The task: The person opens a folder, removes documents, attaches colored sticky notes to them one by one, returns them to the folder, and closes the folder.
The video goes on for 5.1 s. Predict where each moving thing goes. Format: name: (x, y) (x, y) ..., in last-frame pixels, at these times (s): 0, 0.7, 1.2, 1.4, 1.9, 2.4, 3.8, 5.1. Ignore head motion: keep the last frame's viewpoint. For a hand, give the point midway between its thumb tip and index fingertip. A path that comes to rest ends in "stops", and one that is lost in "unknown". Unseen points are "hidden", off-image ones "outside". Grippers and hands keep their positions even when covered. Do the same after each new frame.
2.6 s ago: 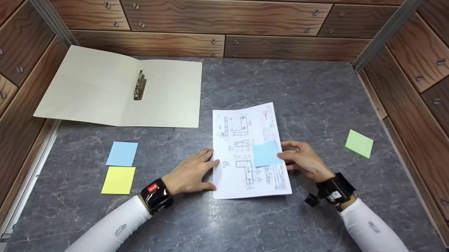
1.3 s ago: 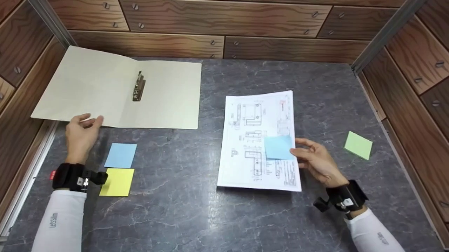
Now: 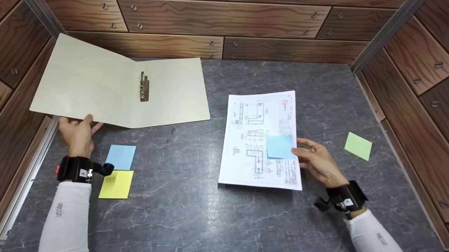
beige clip folder: (130, 92) (146, 97) (164, 104) (173, 108) (188, 114) (202, 120) (209, 125) (209, 124)
technical drawing sheets with blue sticky note: (260, 139) (262, 137) (265, 135) (267, 134) (267, 130) (264, 125) (260, 123) (260, 123)
left hand: (98, 116) (113, 119) (133, 128) (140, 128) (156, 134) (171, 140) (180, 148) (181, 148)
right hand: (296, 148) (298, 145) (300, 144) (301, 143) (301, 139) (296, 133) (292, 131) (292, 131)

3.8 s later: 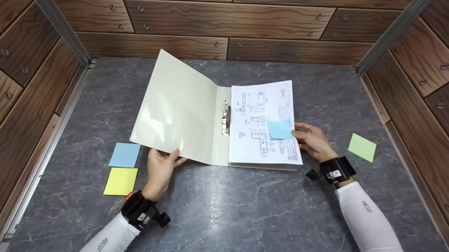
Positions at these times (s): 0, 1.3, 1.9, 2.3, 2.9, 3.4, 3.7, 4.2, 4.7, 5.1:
technical drawing sheets with blue sticky note: (263, 123) (265, 123) (261, 121) (260, 123) (259, 126) (258, 126) (258, 126) (258, 127) (246, 125) (246, 125)
right hand: (295, 131) (295, 131) (293, 130) (291, 131) (290, 132) (290, 132) (289, 131) (292, 129) (284, 115) (256, 107)

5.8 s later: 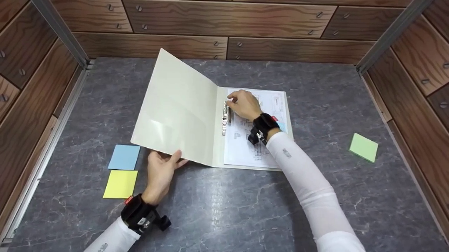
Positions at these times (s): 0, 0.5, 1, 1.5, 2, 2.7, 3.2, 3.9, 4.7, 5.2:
right hand: (234, 105) (230, 105) (228, 105) (228, 108) (231, 112) (232, 122) (230, 126) (228, 130) (229, 135) (230, 137)

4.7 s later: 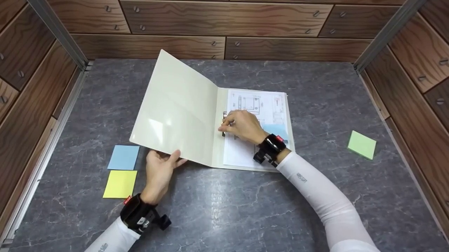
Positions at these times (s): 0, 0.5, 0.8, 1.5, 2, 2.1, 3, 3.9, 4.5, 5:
beige clip folder: (213, 126) (213, 126) (214, 126) (213, 126) (213, 126) (213, 126) (212, 127) (210, 127) (209, 128) (220, 117)
left hand: (184, 150) (185, 148) (185, 149) (188, 148) (187, 148) (187, 147) (191, 145) (200, 145) (216, 146) (227, 152)
right hand: (228, 134) (229, 136) (230, 139) (228, 140) (229, 139) (230, 138) (281, 121) (291, 129) (283, 129) (276, 128)

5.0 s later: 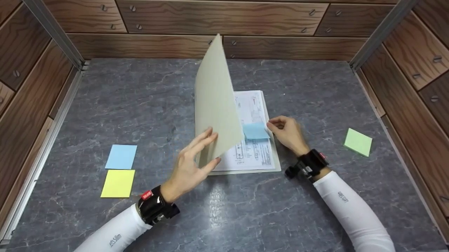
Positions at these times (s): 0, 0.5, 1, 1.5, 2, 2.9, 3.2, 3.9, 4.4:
beige clip folder: (217, 115) (231, 116) (236, 119) (238, 123) (236, 126) (236, 128) stops
left hand: (225, 150) (237, 158) (241, 162) (243, 167) (243, 164) (224, 132) (224, 134) (223, 137) (224, 139)
right hand: (273, 127) (274, 124) (284, 101) (262, 123) (258, 140) (258, 145) stops

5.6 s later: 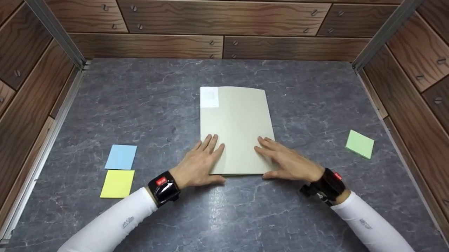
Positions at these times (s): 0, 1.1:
beige clip folder: (236, 130) (227, 118)
left hand: (232, 164) (217, 151)
right hand: (264, 164) (254, 151)

